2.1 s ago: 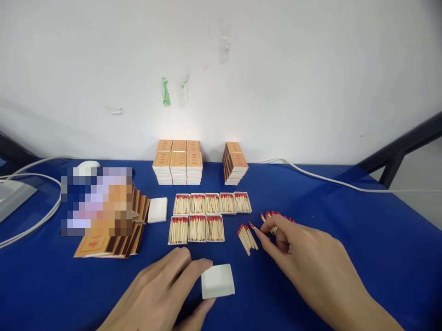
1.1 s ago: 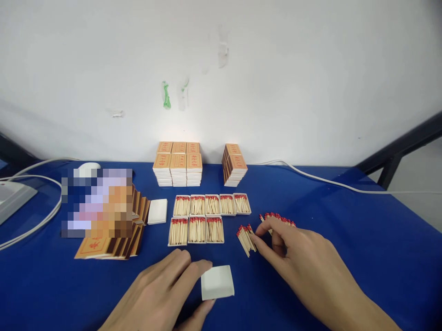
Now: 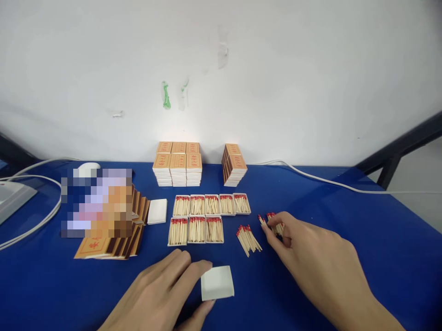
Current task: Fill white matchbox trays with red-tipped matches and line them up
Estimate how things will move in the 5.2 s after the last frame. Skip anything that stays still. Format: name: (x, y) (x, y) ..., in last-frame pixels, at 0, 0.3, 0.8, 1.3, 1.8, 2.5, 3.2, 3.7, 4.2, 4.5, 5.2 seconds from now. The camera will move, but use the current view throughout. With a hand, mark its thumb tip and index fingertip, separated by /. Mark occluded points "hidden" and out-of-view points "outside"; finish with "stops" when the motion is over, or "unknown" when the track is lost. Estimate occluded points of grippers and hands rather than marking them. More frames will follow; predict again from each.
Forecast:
right hand: (269, 222)/(275, 233) (265, 223)/(271, 234) (264, 226)/(272, 237) (263, 227)/(269, 236) (268, 225)/(271, 233) (260, 234)/(265, 245) (275, 225)/(281, 234) (265, 230)/(272, 239) (265, 230)/(266, 236) (281, 219)/(291, 230) (276, 223)/(283, 235)

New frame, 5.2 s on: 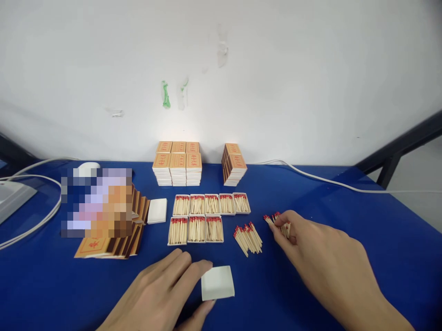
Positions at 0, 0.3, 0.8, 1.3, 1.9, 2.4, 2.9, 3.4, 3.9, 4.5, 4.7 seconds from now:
right hand: (276, 222)/(283, 235) (279, 222)/(285, 233) (281, 224)/(287, 234) (258, 230)/(267, 240) (258, 240)/(253, 241) (259, 236)/(255, 238) (254, 233)/(265, 248) (269, 220)/(279, 236) (274, 222)/(287, 233) (277, 219)/(293, 234) (280, 217)/(292, 231)

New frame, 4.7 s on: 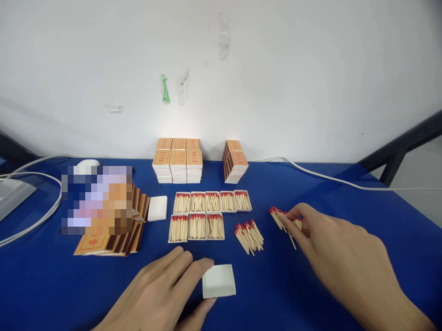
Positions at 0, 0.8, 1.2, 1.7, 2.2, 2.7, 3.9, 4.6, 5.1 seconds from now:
right hand: (282, 214)/(294, 228) (263, 226)/(273, 244) (258, 230)/(268, 249) (261, 217)/(268, 231) (276, 218)/(284, 224) (276, 215)/(285, 226) (277, 220)/(280, 226) (273, 215)/(279, 223) (280, 218)/(286, 227)

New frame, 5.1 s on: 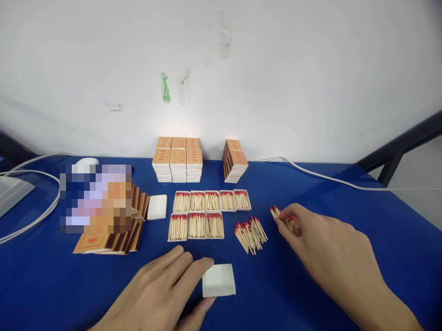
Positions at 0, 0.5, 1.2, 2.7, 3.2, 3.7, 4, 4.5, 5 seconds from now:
bunch of red-tipped matches: (250, 235) (250, 235) (250, 235) (245, 240) (251, 238) (242, 258) (213, 280) (217, 273) (218, 273)
left hand: (214, 288)/(216, 261) (215, 284)/(217, 256) (214, 291)/(213, 263) (211, 292)/(212, 264) (210, 297)/(210, 263) (206, 289)/(210, 269) (204, 286)/(206, 279) (205, 283)/(213, 261) (208, 279)/(219, 278)
right hand: (279, 217)/(285, 226) (275, 224)/(279, 232) (284, 192)/(283, 191) (241, 237)/(248, 245) (246, 240)/(252, 249) (237, 260)/(242, 267) (228, 283)/(228, 296) (217, 271)/(218, 280) (225, 288)/(226, 288)

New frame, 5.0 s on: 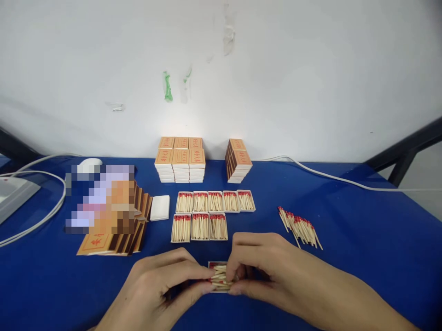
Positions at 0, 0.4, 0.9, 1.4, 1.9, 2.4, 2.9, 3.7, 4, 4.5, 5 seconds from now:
bunch of red-tipped matches: (222, 277) (221, 278) (219, 278) (215, 279) (216, 276) (218, 285) (215, 280) hidden hidden hidden hidden
small bunch of red-tipped matches: (242, 251) (242, 251) (242, 251) (242, 251) (242, 251) (242, 251) (247, 250) (213, 284) (214, 281) (219, 287) (213, 286)
left hand: (211, 281)/(223, 280) (207, 281)/(219, 283) (208, 279)/(219, 284) (206, 287)/(212, 275) (210, 289)/(212, 270) (216, 297)/(216, 272) (215, 291)/(213, 261) (216, 292)/(216, 268) (215, 291)/(207, 276) (211, 283)/(216, 287) (208, 278)/(211, 280)
right hand: (229, 291)/(230, 290) (231, 315)/(231, 294) (228, 294)/(226, 293) (216, 290)/(219, 289) (240, 223)/(240, 230) (250, 250)/(259, 239) (247, 247)/(256, 258) (226, 284)/(223, 288) (224, 278)/(225, 287) (225, 287)/(225, 290) (214, 293)/(214, 280)

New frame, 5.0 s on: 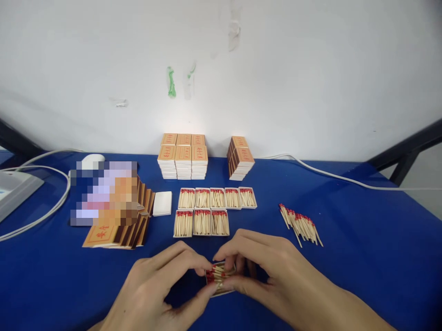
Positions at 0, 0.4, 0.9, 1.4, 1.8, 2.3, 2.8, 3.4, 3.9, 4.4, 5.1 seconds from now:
small bunch of red-tipped matches: (219, 276) (225, 278) (223, 283) (220, 282) (221, 283) (219, 280) (224, 284) (221, 285) (225, 276) (225, 271) (223, 269)
single red-tipped match: hidden hidden hidden hidden (250, 246) (245, 243) (238, 246) (223, 272) hidden hidden hidden
left hand: (211, 272)/(213, 274) (221, 295)/(215, 267) (221, 289)/(214, 271) (220, 289)/(210, 274) (218, 289)/(210, 272) (216, 284)/(210, 271) (225, 296)/(215, 272) (214, 290)/(215, 274) (201, 271)/(217, 247) (197, 265)/(209, 244) (205, 281)/(216, 284)
right hand: (217, 286)/(216, 274) (234, 287)/(228, 269) (235, 279)/(234, 290) (227, 288)/(231, 290) (245, 230)/(249, 238) (249, 240)/(255, 248) (245, 244)/(247, 256) (227, 275)/(229, 284) (221, 278)/(242, 273) (227, 295)/(224, 256) (229, 288)/(222, 261)

